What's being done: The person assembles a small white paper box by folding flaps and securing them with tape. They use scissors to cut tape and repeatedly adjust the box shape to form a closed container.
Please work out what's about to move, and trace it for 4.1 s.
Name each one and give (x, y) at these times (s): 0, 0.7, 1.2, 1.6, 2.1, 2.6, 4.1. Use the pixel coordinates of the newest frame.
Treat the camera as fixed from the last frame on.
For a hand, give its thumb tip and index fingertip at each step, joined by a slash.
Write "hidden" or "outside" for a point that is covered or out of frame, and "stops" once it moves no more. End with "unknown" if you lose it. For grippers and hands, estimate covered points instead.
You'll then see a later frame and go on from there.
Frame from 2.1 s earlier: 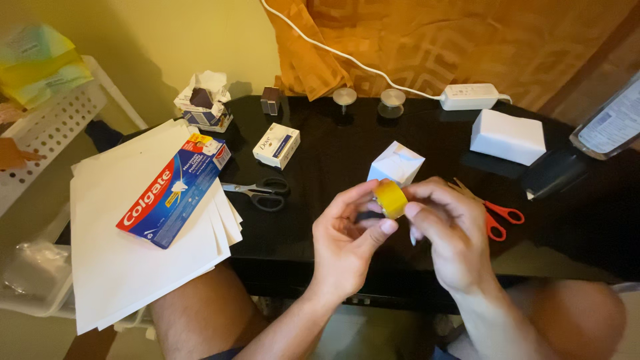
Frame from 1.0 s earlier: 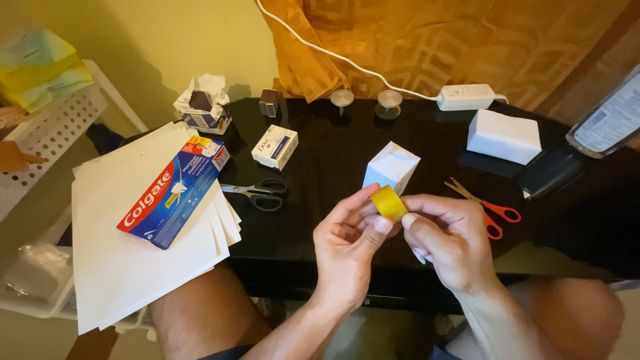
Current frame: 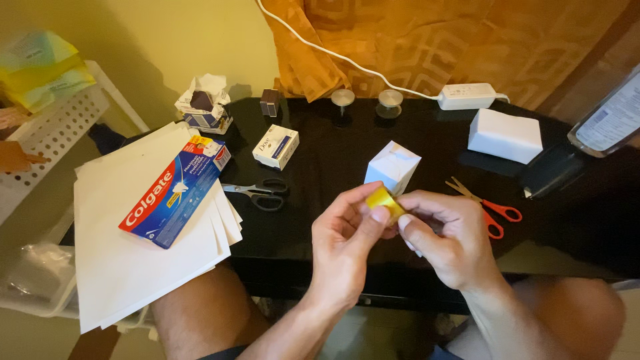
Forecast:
yellow tape roll: (385, 204) (386, 215) (388, 215) (382, 211) (390, 216) (392, 217) (376, 208)
left hand: (380, 211)/(382, 188) (358, 201)/(389, 200) (366, 196)/(401, 207) (390, 212)/(391, 197) (380, 203)/(398, 199) (379, 202)/(399, 199) (367, 189)/(374, 213)
right hand: (402, 222)/(386, 213) (399, 225)/(384, 223) (406, 226)/(384, 219) (402, 220)/(389, 221) (398, 220)/(388, 224) (406, 220)/(392, 225) (390, 200)/(395, 200)

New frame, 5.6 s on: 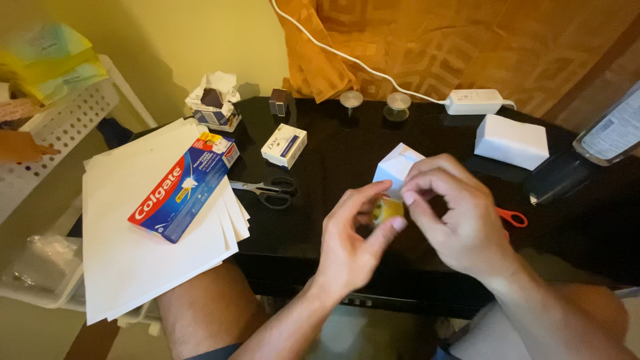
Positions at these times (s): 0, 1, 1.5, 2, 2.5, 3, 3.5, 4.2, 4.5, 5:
yellow tape roll: (388, 211) (392, 226) (387, 230) (379, 235) (376, 234) (376, 230) (374, 237) (372, 245) stops
red-handled scissors: (507, 217) (507, 217) (507, 217) (492, 212) (493, 213) (488, 223) (461, 237) (428, 222) (422, 220) (445, 220)
left hand: (399, 226)/(387, 189) (396, 223)/(387, 184) (385, 216)/(400, 206) (379, 215)/(389, 193) (377, 216)/(391, 191) (373, 212)/(385, 189) (376, 215)/(387, 190) (379, 226)/(393, 200) (380, 228)/(394, 201) (382, 228)/(396, 193)
right hand: (405, 197)/(409, 194) (405, 206)/(405, 200) (460, 199)/(461, 188) (502, 233)/(516, 220) (502, 235)/(517, 229) (499, 243)/(514, 234) (486, 268)/(496, 261) (448, 245)/(459, 239) (444, 241)/(454, 237) (470, 246)/(476, 238)

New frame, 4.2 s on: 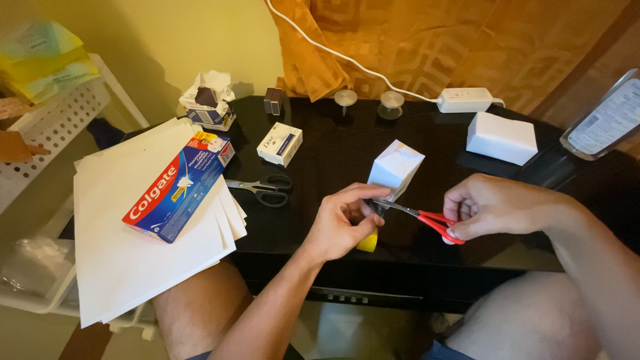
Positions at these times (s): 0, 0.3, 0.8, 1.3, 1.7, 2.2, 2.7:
yellow tape roll: (367, 241) (367, 241) (367, 242) (367, 236) (359, 223) (341, 204) (317, 186)
red-handled scissors: (422, 216) (417, 214) (438, 214) (475, 200) stops
left hand: (374, 222)/(388, 195) (375, 224)/(388, 197) (377, 223)/(390, 189) (372, 220)/(383, 181) (362, 205)/(362, 164) (333, 188)/(315, 150) (301, 180)/(281, 143)
right hand: (442, 239)/(452, 233) (438, 235)/(447, 231) (462, 239)/(468, 232) (486, 222)/(502, 218) (479, 217)/(491, 213) (374, 244)/(387, 221) (314, 201)/(314, 180)

